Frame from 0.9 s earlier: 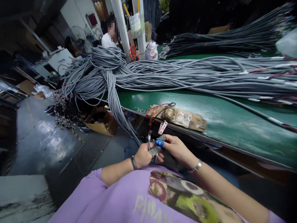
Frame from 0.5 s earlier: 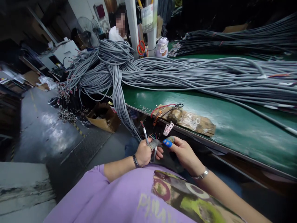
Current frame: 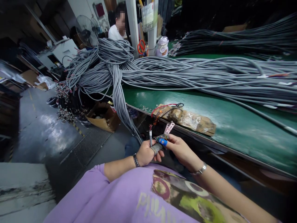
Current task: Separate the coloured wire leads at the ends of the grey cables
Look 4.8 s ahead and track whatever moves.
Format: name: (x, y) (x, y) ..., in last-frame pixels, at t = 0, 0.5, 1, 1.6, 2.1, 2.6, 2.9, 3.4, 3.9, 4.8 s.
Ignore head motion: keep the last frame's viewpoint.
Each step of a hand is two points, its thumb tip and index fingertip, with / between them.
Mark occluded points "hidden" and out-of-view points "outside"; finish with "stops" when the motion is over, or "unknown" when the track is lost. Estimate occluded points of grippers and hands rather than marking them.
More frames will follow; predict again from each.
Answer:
grey cable ends with coloured wire leads: (151, 142) (151, 140) (153, 141) (155, 134) (156, 133) (156, 133) (155, 136) (154, 135) (156, 134) (153, 137)
left hand: (164, 144)/(162, 150) (162, 142)/(160, 150) (165, 146)/(160, 154) (167, 139)/(165, 145) (166, 137)/(165, 144) (168, 138)/(166, 145) (167, 142)/(166, 149) (166, 138)/(165, 146) (168, 139)/(166, 146) (165, 141)/(163, 150)
right hand: (159, 141)/(160, 142) (167, 137)/(167, 141) (162, 139)/(165, 142) (173, 123)/(167, 128) (172, 123)/(169, 129) (173, 124)/(168, 129) (174, 123)/(167, 129) (175, 123)/(168, 130) (172, 122)/(167, 127) (171, 122)/(166, 127)

